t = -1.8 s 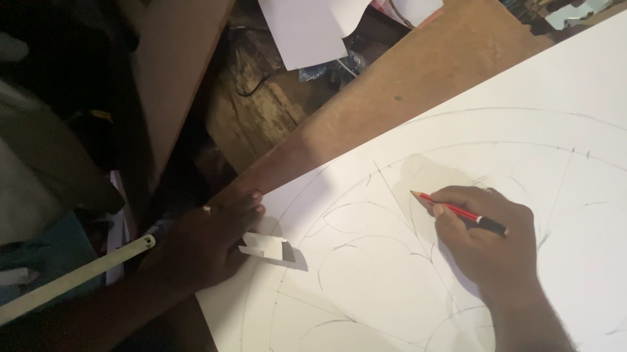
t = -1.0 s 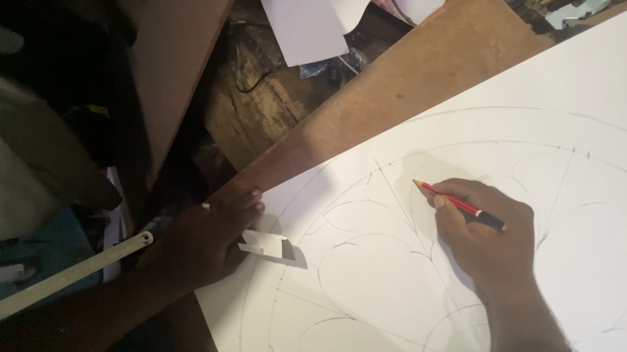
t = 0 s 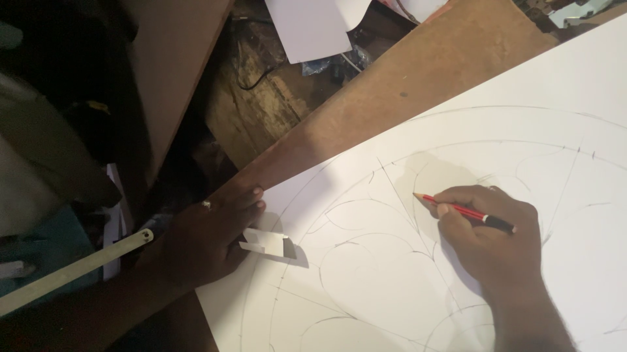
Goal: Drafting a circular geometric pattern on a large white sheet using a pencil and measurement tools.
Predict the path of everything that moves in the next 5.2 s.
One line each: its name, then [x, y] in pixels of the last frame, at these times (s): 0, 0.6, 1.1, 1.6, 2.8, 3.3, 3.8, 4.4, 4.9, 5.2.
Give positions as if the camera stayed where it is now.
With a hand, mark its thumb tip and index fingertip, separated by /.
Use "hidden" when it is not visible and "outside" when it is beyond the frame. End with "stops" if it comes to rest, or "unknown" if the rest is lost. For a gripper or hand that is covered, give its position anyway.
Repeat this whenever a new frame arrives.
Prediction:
red and black pencil: [464, 212] [463, 205] [474, 191] [471, 196] [513, 187] [514, 179] [504, 176] [509, 178] [513, 186] [513, 190]
left hand: [252, 243]/[259, 205] [252, 244]/[259, 204] [250, 247]/[258, 208] [248, 251]/[259, 213] [249, 250]/[256, 211] [243, 255]/[257, 215] stops
right hand: [445, 212]/[440, 200] [444, 204]/[442, 192] [455, 188]/[451, 177] [451, 192]/[451, 182] [494, 183]/[491, 171] [490, 179]/[482, 169] [480, 176]/[476, 165] [484, 179]/[480, 168] [492, 185]/[480, 178] [491, 189]/[480, 183]

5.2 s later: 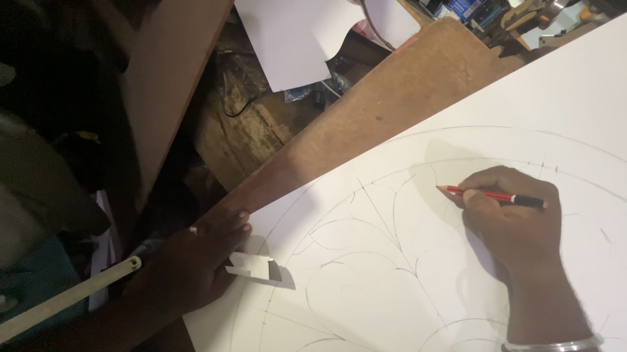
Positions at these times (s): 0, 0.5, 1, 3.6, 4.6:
red and black pencil: [492, 196] [508, 193] [521, 201] outside [498, 345]
small folded paper template: [252, 267] [252, 268] [247, 266] [236, 275] [205, 317]
large white sheet with circular pattern: [440, 244] [440, 244] [440, 244] [440, 244] [479, 276]
left hand: [239, 271]/[245, 230] [237, 269]/[245, 228] [233, 267]/[241, 227] [214, 268]/[230, 230] [199, 262]/[205, 235]
right hand: [471, 196]/[461, 190] [486, 191]/[477, 183] [501, 198]/[501, 187] outside [465, 335]/[493, 312]

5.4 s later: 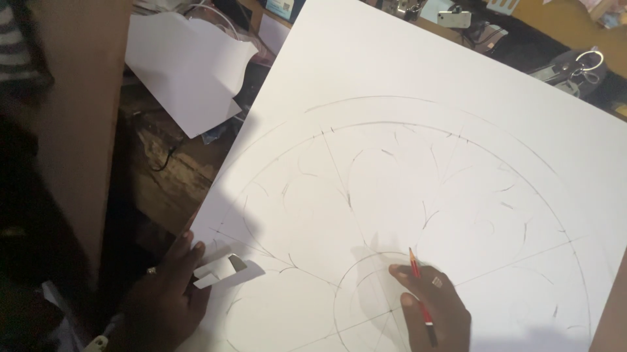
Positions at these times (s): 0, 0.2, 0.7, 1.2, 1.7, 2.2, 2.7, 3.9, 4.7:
red and black pencil: [422, 296] [413, 308] [452, 257] [493, 204] [485, 211] [482, 209] [481, 210] [487, 201] [488, 200]
right hand: [405, 295]/[398, 275] [404, 302]/[393, 286] [415, 311]/[410, 297] [479, 202]/[476, 196] [469, 207]/[465, 200] [467, 206]/[464, 199] [467, 208]/[463, 201] [472, 199]/[470, 191] [474, 195]/[473, 187]

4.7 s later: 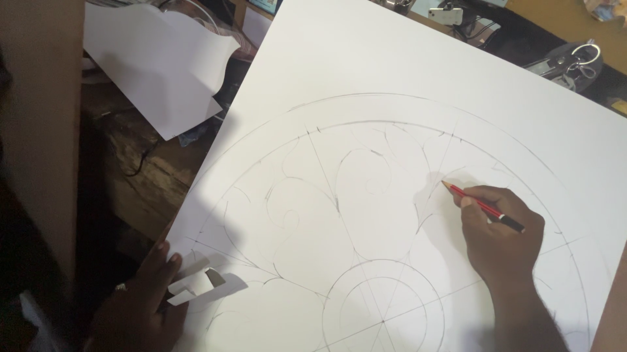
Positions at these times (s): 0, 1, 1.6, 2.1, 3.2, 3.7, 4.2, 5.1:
red and black pencil: [483, 206] [483, 208] [480, 199] [483, 203] [490, 204] [405, 316] outside outside
small folded paper template: [194, 286] [196, 286] [196, 286] [196, 286] [195, 286] [191, 280] [182, 275] [184, 262]
large white sheet with circular pattern: [394, 224] [394, 224] [394, 224] [394, 224] [394, 224] [394, 224] [394, 224] [362, 245]
left hand: [180, 297]/[172, 261] [178, 298]/[172, 262] [176, 296]/[173, 261] [178, 294]/[172, 261] [179, 293]/[172, 261] [176, 290]/[172, 257] [171, 283]/[164, 252] [177, 265]/[166, 245]

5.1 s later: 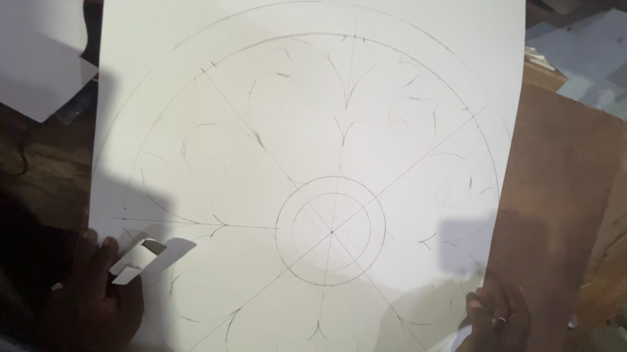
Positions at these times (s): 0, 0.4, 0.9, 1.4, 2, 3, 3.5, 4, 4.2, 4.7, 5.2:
red and black pencil: [493, 315] [498, 312] [511, 308] [504, 309] [477, 336] [353, 331] [350, 328] stops
small folded paper template: [135, 260] [138, 259] [145, 257] [143, 247] [145, 244] outside stops
large white sheet with circular pattern: [309, 186] [312, 185] [320, 198] [326, 219] [326, 237] stops
left hand: [129, 265]/[108, 250] [132, 268]/[109, 248] [135, 271]/[118, 242] [126, 264]/[116, 232] [126, 268]/[113, 234] outside/[125, 333] outside/[124, 336] outside/[124, 339] outside/[124, 334] stops
right hand: [474, 304]/[483, 303] [471, 297]/[491, 298] [484, 313]/[491, 306] [493, 316]/[503, 308] [460, 331]/[451, 312] [340, 329]/[339, 326] [338, 326]/[338, 323] [337, 325]/[338, 319] [338, 326]/[338, 324] [334, 331]/[334, 326] [337, 327]/[335, 321]

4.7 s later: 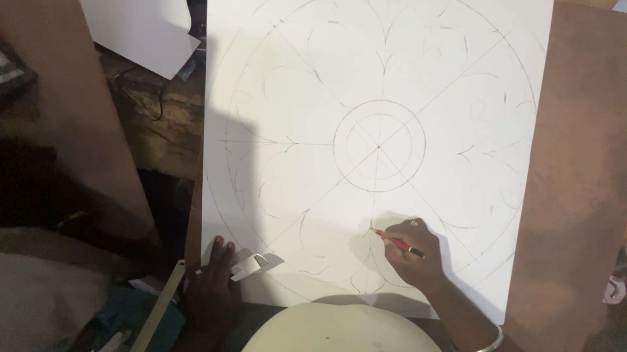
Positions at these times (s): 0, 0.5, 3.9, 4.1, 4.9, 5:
red and black pencil: [397, 242] [399, 241] hidden [383, 299] [325, 274] [324, 274]
small folded paper template: [248, 267] [249, 268] [239, 269] [240, 261] [340, 289] [342, 290]
left hand: [230, 279]/[228, 246] [230, 279]/[229, 246] [224, 277]/[222, 251] [248, 267]/[250, 260] [328, 308]/[329, 301] [327, 311]/[332, 299]

